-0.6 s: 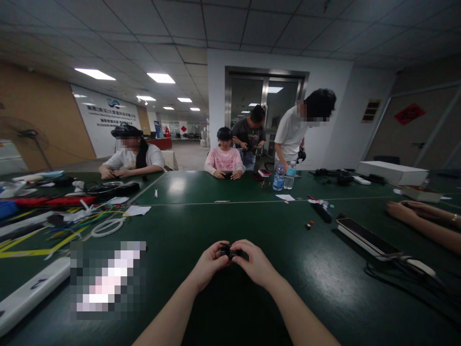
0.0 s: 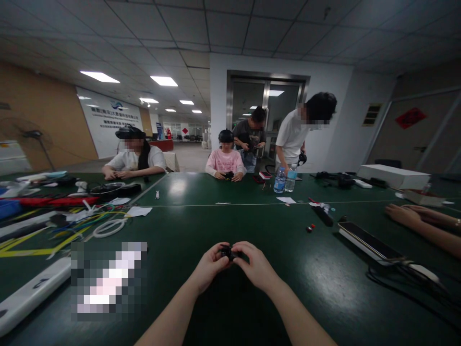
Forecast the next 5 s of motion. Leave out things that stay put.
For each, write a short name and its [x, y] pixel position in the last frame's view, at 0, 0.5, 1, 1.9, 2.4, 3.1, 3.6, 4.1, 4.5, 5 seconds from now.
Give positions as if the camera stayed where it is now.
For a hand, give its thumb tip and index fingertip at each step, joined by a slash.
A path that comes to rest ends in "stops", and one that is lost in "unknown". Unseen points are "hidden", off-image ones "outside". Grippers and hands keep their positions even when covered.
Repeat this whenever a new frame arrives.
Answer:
tiny metallic chip module: hidden hidden [228, 248] [229, 247] [230, 247] [229, 247] [232, 246] [235, 245] [238, 245] [246, 238]
right hand: [236, 259]/[230, 253] [234, 261]/[228, 254] [235, 261]/[230, 243] [235, 256]/[229, 249] [235, 253]/[235, 241] [235, 252]/[233, 244] [233, 256]/[231, 246] [233, 258]/[230, 251] [238, 249]/[236, 243] [246, 241]/[245, 233]

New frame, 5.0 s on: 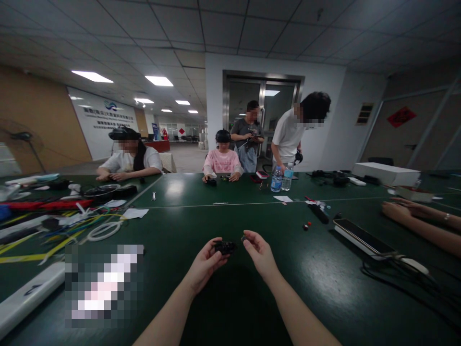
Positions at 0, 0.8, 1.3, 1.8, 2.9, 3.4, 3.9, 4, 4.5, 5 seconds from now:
tiny metallic chip module: [243, 237] [247, 234] [231, 246] [226, 249] hidden [226, 247] stops
right hand: [244, 241]/[243, 232] [246, 239]/[246, 232] [233, 252]/[231, 243] [231, 259]/[228, 245] [233, 255]/[226, 250] [233, 254]/[231, 240] stops

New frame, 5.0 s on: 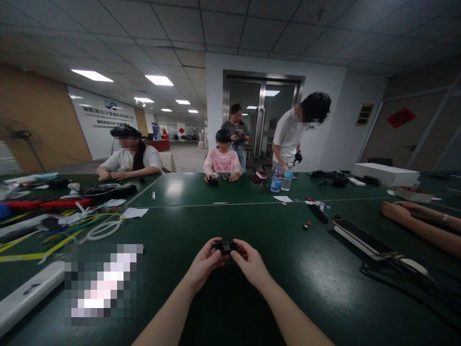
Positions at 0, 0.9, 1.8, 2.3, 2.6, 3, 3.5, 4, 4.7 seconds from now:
tiny metallic chip module: [226, 247] [226, 247] hidden hidden hidden hidden [238, 241] [253, 231] [257, 227]
right hand: [233, 253]/[232, 240] [233, 253]/[232, 240] [230, 259]/[228, 250] [230, 258]/[228, 250] [229, 258]/[227, 251] [230, 258]/[228, 251] [240, 243]/[238, 238] [254, 233]/[253, 227] [257, 231]/[257, 224]

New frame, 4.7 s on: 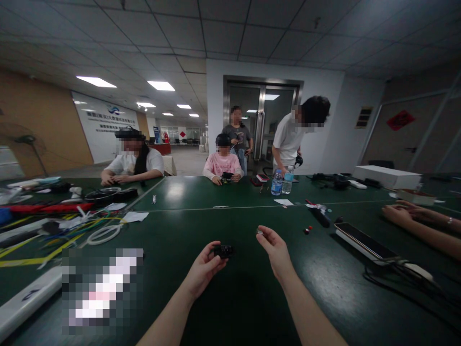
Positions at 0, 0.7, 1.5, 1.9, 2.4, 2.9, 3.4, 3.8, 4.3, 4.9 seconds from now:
tiny metallic chip module: [258, 232] [237, 247] [229, 251] [226, 252] stops
left hand: [220, 257]/[219, 243] [221, 257]/[220, 243] [221, 256]/[221, 246] [221, 256]/[221, 245] [214, 248]/[222, 242] [210, 247]/[230, 253] [213, 247]/[229, 244] [215, 247]/[230, 247] [215, 247]/[228, 244] [215, 248]/[227, 243]
right hand: [258, 236]/[258, 228] [237, 251]/[236, 244] [231, 262]/[226, 250] [232, 257]/[228, 248] [231, 258]/[231, 243] [229, 260]/[227, 246] [232, 258]/[230, 243] stops

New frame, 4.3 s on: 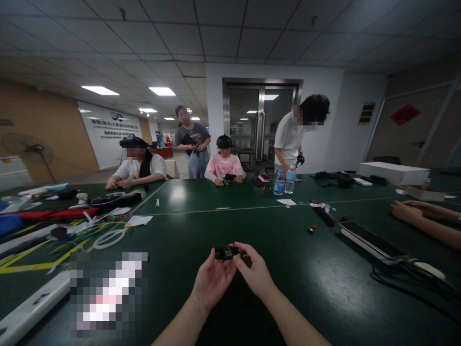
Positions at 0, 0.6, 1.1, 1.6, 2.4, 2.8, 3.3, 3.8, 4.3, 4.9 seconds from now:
tiny metallic chip module: [228, 253] [227, 253] [228, 252] [230, 251] [246, 239] [259, 232] [260, 233] [247, 240] [229, 251] [229, 251]
right hand: [237, 258]/[234, 244] [235, 259]/[232, 246] [232, 264]/[230, 251] [233, 264]/[230, 256] [248, 244]/[247, 237] [260, 236]/[260, 228] [259, 236]/[259, 229] [247, 245]/[247, 238] [234, 262]/[230, 254] [233, 264]/[229, 255]

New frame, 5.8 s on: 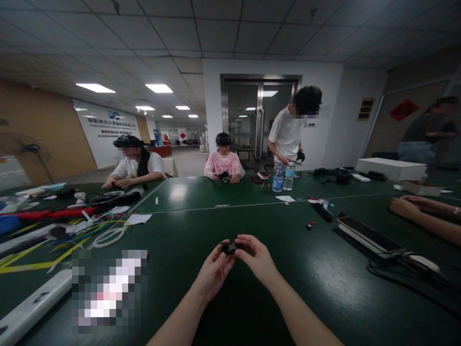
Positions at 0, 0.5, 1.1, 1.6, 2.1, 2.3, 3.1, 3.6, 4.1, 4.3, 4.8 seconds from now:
tiny metallic chip module: [231, 246] [230, 247] [230, 249] [231, 247] [231, 247] [231, 246] [230, 246] [234, 245] [237, 244] [239, 244] [251, 235]
right hand: [237, 252]/[237, 237] [238, 250]/[238, 239] [238, 253]/[232, 249] [238, 253]/[235, 243] [238, 252]/[236, 241] [237, 252]/[236, 241] [236, 252]/[235, 242] [235, 256]/[232, 247] [236, 253]/[234, 249] [239, 247]/[237, 242] [252, 236]/[250, 232]

